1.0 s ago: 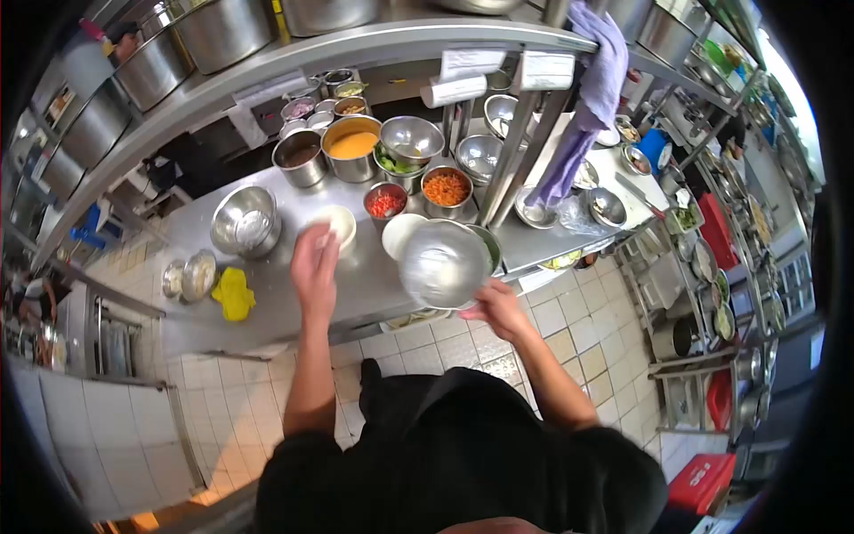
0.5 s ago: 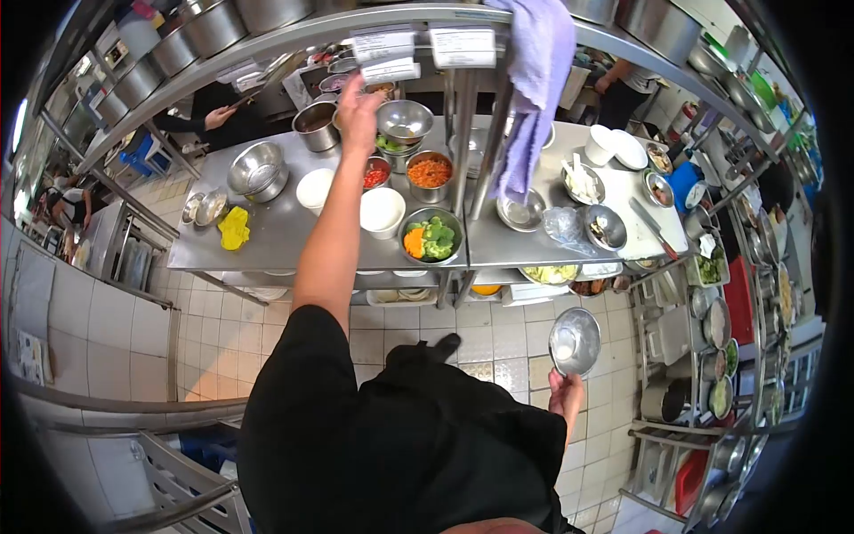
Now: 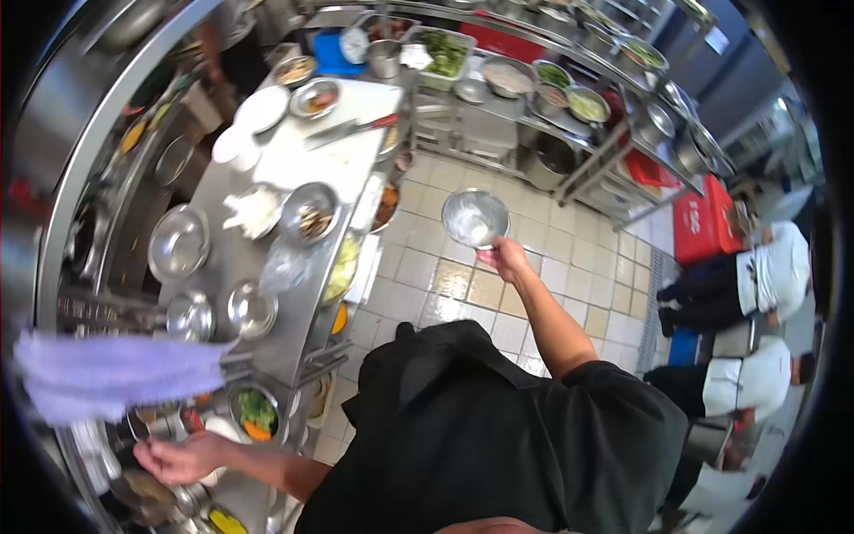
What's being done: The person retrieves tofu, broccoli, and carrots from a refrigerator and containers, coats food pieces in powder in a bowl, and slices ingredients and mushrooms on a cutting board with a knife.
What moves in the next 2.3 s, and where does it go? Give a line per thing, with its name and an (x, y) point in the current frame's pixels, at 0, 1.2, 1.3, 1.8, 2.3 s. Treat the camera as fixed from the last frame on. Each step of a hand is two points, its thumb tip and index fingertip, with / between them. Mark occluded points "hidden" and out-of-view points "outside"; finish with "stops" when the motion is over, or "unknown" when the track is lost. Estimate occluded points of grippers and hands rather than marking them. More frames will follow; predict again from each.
left hand: (149, 445)/(138, 445) (215, 324)/(212, 333) (202, 322)/(200, 332) (206, 318)/(206, 322) (288, 405)/(279, 400)
right hand: (493, 242)/(487, 242) (555, 206)/(554, 211) (560, 242)/(559, 247) (502, 188)/(500, 189) (425, 248)/(426, 250)

